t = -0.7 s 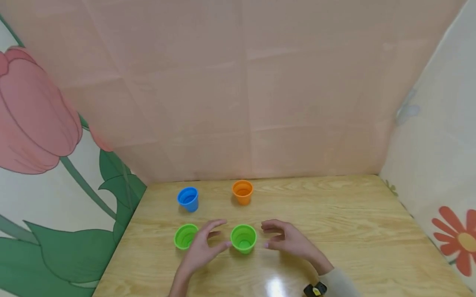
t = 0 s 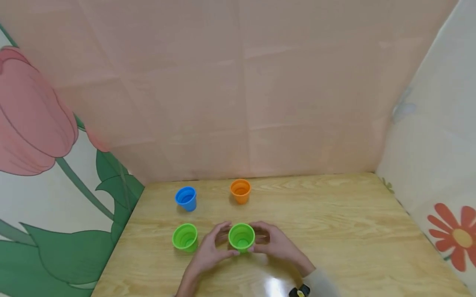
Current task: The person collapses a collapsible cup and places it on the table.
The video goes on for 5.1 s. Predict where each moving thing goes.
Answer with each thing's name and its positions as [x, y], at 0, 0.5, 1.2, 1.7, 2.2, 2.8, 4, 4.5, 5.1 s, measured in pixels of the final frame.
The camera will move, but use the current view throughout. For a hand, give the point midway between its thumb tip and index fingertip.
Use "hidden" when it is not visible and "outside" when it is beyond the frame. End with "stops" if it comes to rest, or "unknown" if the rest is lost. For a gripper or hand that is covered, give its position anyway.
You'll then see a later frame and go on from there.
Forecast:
green collapsible cup: [242, 237] [241, 238] [242, 238] [248, 237] [265, 228] [274, 222] [268, 225] [268, 234] [271, 238]
left hand: [244, 238] [247, 240] [248, 239] [253, 237] [268, 227] [280, 222] [273, 223] [274, 227] [273, 228]
right hand: [256, 238] [253, 240] [255, 239] [263, 237] [279, 228] [291, 221] [285, 224] [290, 222] [287, 226]

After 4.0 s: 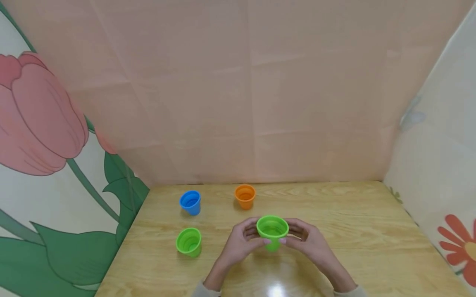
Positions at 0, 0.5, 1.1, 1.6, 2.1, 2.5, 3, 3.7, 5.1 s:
green collapsible cup: [272, 231] [273, 240] [275, 244] [277, 246] [276, 246] [274, 247] [273, 246] [276, 237] [275, 249]
left hand: [277, 229] [278, 233] [277, 235] [276, 232] [278, 235] [276, 236] [277, 237] [277, 231] [278, 241]
right hand: [289, 230] [295, 228] [291, 233] [294, 234] [295, 234] [296, 233] [293, 236] [294, 235] [291, 242]

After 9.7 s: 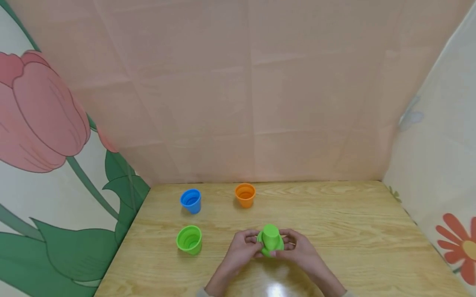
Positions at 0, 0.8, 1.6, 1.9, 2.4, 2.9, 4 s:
right hand: [283, 243] [287, 246] [289, 245] [286, 247] [283, 246] [285, 246] [291, 237]

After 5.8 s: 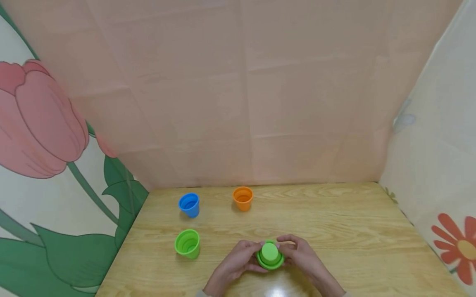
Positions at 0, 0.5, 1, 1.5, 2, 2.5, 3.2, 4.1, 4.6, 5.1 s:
right hand: [286, 244] [287, 246] [288, 246] [289, 245] [287, 244] [285, 245] [289, 251] [288, 251] [291, 252] [292, 253]

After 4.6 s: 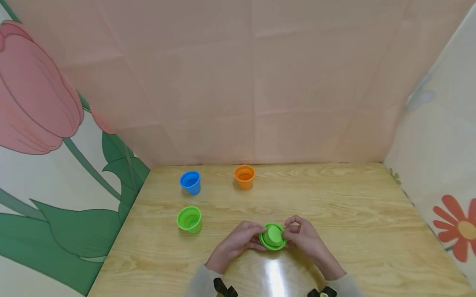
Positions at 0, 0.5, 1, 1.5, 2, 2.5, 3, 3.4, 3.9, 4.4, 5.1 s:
green collapsible cup: [273, 237] [272, 239] [272, 239] [268, 232] [272, 229] stops
right hand: [292, 231] [292, 233] [291, 232] [284, 230] [286, 228] [282, 228] [285, 227] [285, 226] [285, 228] [283, 229] [287, 225]

